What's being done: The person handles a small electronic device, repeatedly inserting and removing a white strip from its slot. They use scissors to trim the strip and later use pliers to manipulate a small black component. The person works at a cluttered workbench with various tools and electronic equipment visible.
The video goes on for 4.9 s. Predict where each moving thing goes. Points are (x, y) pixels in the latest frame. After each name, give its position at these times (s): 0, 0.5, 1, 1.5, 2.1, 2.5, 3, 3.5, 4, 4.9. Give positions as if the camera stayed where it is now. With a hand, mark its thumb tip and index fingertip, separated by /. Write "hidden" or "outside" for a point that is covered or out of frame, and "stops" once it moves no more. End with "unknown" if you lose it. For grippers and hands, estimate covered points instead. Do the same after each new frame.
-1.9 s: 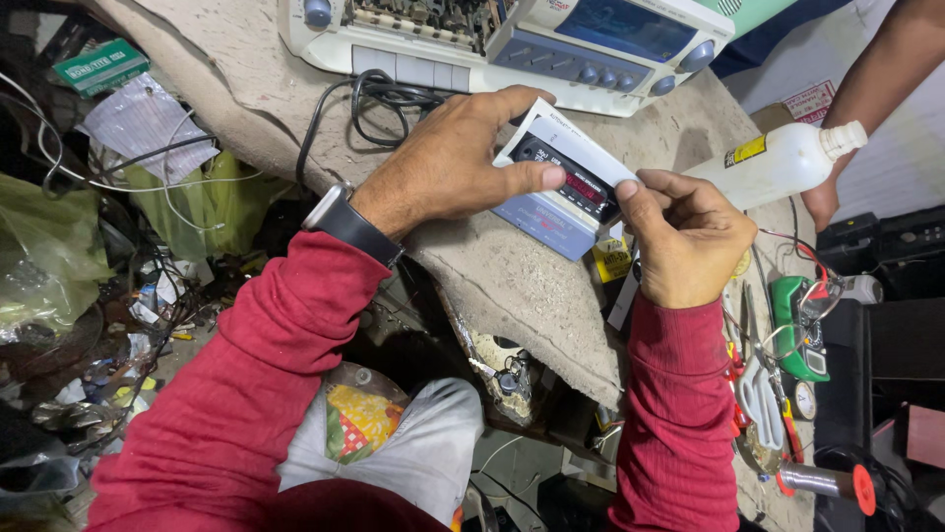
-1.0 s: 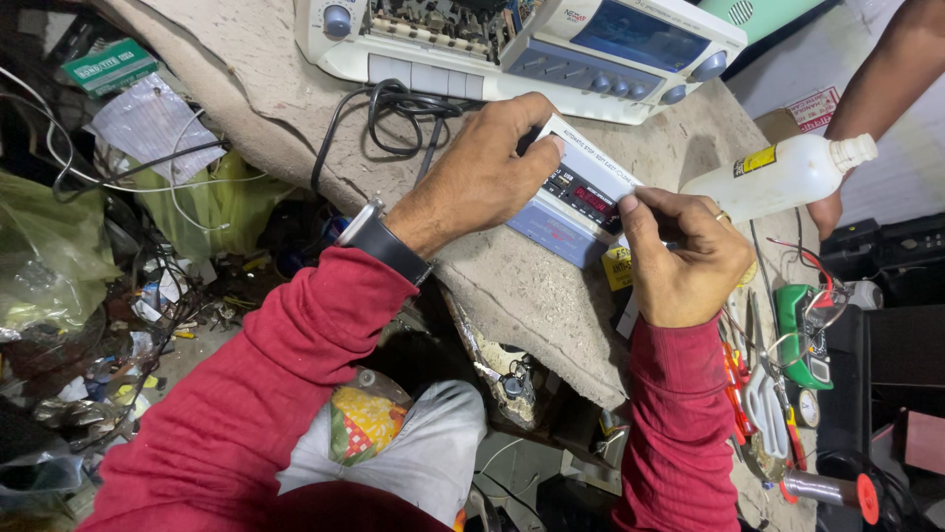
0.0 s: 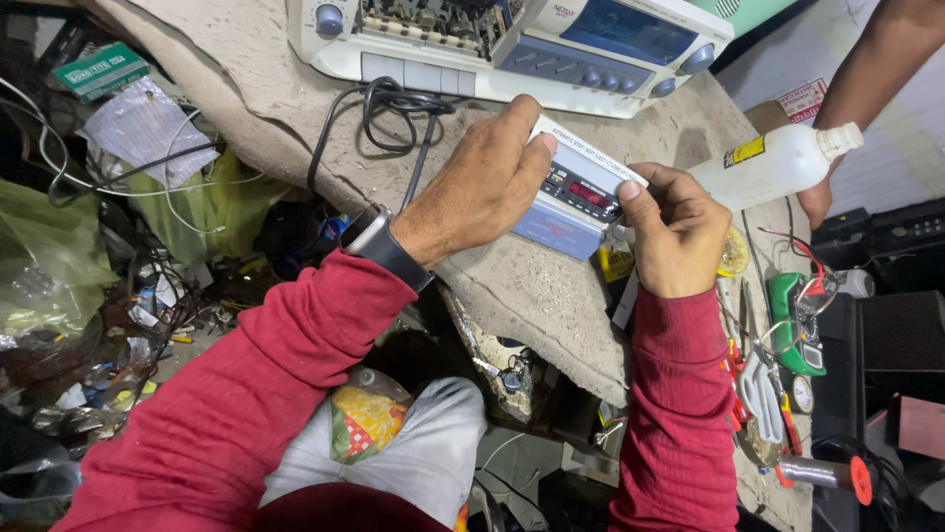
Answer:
left hand: (551, 140)/(537, 151) (555, 132)/(558, 117) (567, 201)/(589, 127) (576, 201)/(578, 164) (573, 177)/(570, 161) (573, 176)/(570, 157) (572, 178)/(570, 157) (573, 180)/(574, 158) (571, 183)/(569, 164) (559, 175)/(563, 149)
right hand: (627, 187)/(631, 174) (639, 178)/(635, 175) (637, 178)/(633, 172) (641, 181)/(636, 173) (638, 187)/(636, 170) (626, 200)/(631, 170) (636, 193)/(635, 176) (656, 204)/(636, 172) (636, 196)/(637, 178) (640, 190)/(639, 172)

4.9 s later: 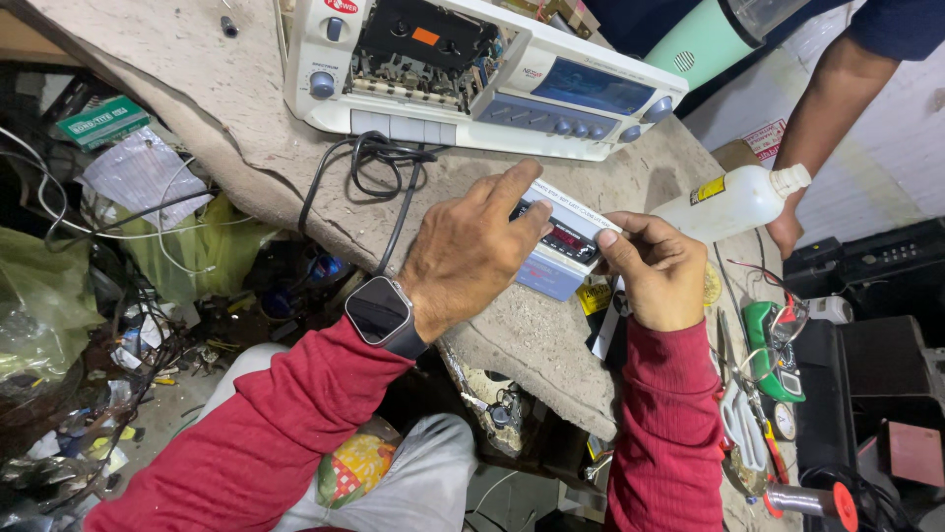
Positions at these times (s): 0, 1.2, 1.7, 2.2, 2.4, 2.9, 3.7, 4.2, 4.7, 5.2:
white and blue cassette door panel: (558, 238) (558, 239) (557, 239) (548, 234) stops
black MP3 module with red display: (558, 236) (556, 236) (554, 236) (550, 229) stops
left hand: (530, 227)/(532, 204) (529, 229)/(538, 202) (534, 233)/(544, 209) (521, 214)/(523, 195) (519, 216)/(521, 193) (517, 211)/(518, 190) (519, 228)/(531, 146) (524, 229)/(535, 183) (525, 227)/(530, 179) (524, 230)/(528, 189)
right hand: (606, 236)/(605, 219) (604, 235)/(604, 219) (588, 248)/(602, 221) (587, 245)/(601, 220) (585, 246)/(600, 220) (587, 249)/(597, 215) (591, 257)/(556, 214) (588, 257)/(556, 213) (586, 227)/(593, 197) (562, 208)/(569, 197)

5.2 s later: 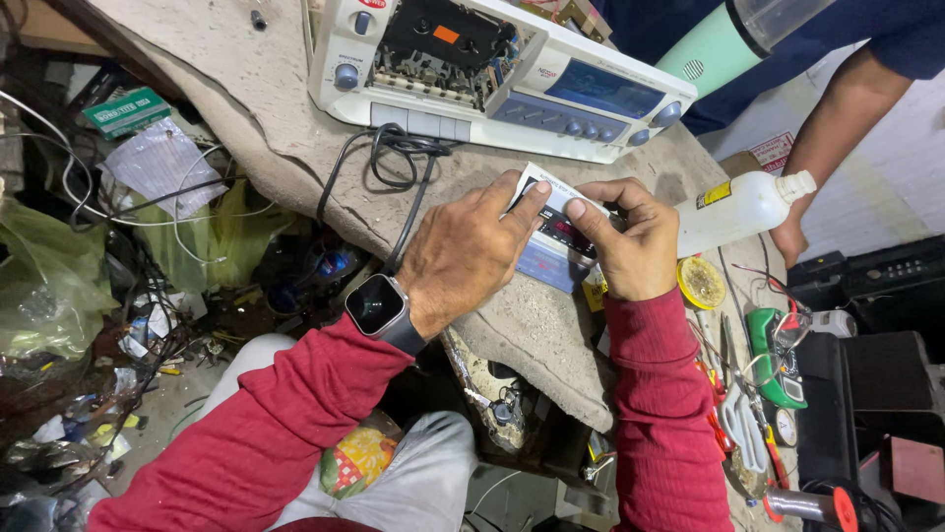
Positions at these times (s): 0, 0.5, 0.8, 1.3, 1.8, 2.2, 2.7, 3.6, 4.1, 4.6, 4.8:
left hand: (536, 226)/(540, 186) (535, 208)/(536, 185) (541, 203)/(541, 193) (539, 202)/(526, 190) (539, 198)/(526, 186) (535, 194)/(528, 192) (537, 197)/(541, 157) (520, 231)/(555, 199) (511, 234)/(551, 197) (517, 235)/(545, 201) (515, 242)/(548, 203)
right hand: (572, 208)/(579, 198) (576, 212)/(582, 203) (573, 212)/(583, 203) (571, 213)/(582, 203) (577, 230)/(587, 200) (573, 236)/(589, 206) (575, 234)/(587, 208) (575, 237)/(587, 214) (577, 236)/(588, 214) (577, 227)/(588, 213) (575, 220)/(589, 215)

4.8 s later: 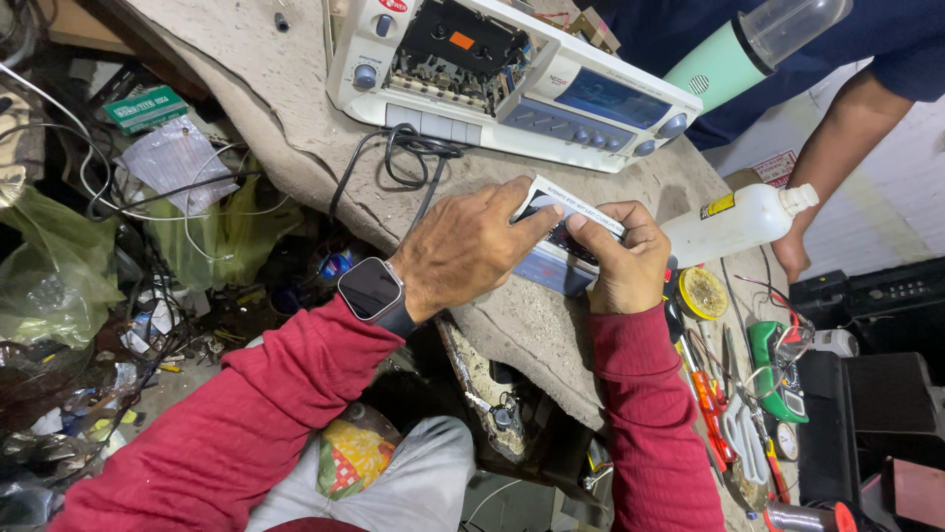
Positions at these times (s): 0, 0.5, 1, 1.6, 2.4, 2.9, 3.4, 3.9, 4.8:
white and blue cassette door panel: (558, 236) (558, 237) (551, 235) (561, 228) (561, 226) (558, 227) (561, 222) (558, 215) (560, 214)
black MP3 module with red display: (560, 235) (559, 236) (554, 234) (564, 226) (564, 223) (563, 224) (565, 221) (563, 210) (564, 205)
left hand: (520, 240)/(553, 202) (528, 232)/(547, 200) (531, 234)/(542, 200) (539, 230)/(539, 196) (537, 226)/(536, 195) (541, 216)/(536, 187) (543, 200)/(534, 170) (545, 187)/(539, 172) (535, 190)/(522, 99)
right hand: (579, 222)/(593, 218) (572, 214)/(591, 215) (566, 212)/(586, 211) (593, 255)/(605, 197) (602, 244)/(605, 198) (603, 240)/(606, 196) (600, 240)/(603, 200) (601, 235)/(618, 198) (602, 232)/(625, 201)

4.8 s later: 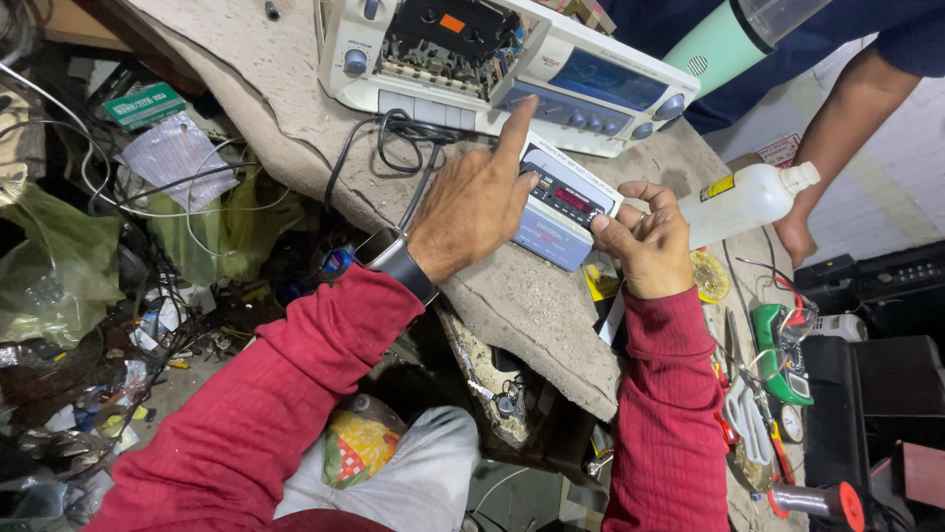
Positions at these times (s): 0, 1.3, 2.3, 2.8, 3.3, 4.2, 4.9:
white and blue cassette door panel: (558, 204) (552, 208) (542, 204) (548, 214) (540, 221) (549, 227) (545, 204)
black MP3 module with red display: (563, 195) (557, 202) (554, 199) (561, 209) (549, 210) (565, 252) (727, 231)
left hand: (532, 180)/(518, 87) (534, 180)/(537, 127) (524, 190)/(525, 125) (531, 213)/(539, 131) (530, 190)/(539, 166) (528, 198)/(522, 169) (521, 170)/(502, 147)
right hand: (601, 221)/(624, 190) (594, 192)/(609, 170) (598, 221)/(609, 204) (593, 216)/(599, 212) (545, 227)/(560, 198) (552, 251)/(570, 232) (751, 269)/(756, 273)

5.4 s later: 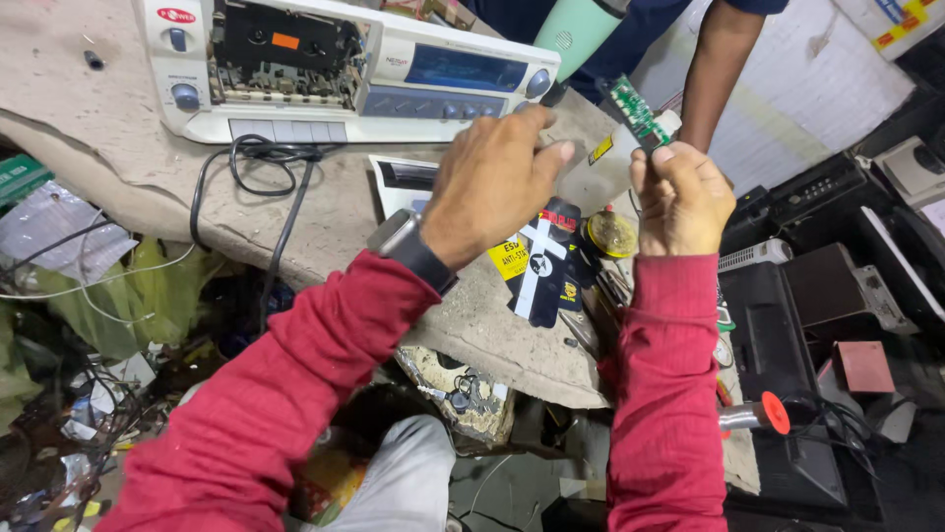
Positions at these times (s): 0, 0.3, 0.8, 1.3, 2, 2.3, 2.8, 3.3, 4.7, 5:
black MP3 module with red display: (638, 114) (584, 144) (572, 156) (574, 167) (571, 166) (571, 169) (576, 164) (575, 177) stops
left hand: (561, 153)/(541, 127) (584, 141)/(585, 132) (565, 145)/(582, 130) (565, 139)/(587, 155) (557, 141)/(584, 154) (560, 145)/(580, 173) (584, 162)/(579, 180) (563, 154)/(590, 186) (575, 164)/(588, 196) (573, 171)/(595, 187)
right hand: (666, 155)/(669, 154) (603, 191)/(613, 180) (592, 192)/(593, 185) (585, 194)/(579, 188) (569, 207)/(568, 192) (571, 206)/(568, 194) (576, 203)/(573, 192) (572, 211)/(571, 202) (577, 209)/(576, 202) (601, 223)/(608, 199)

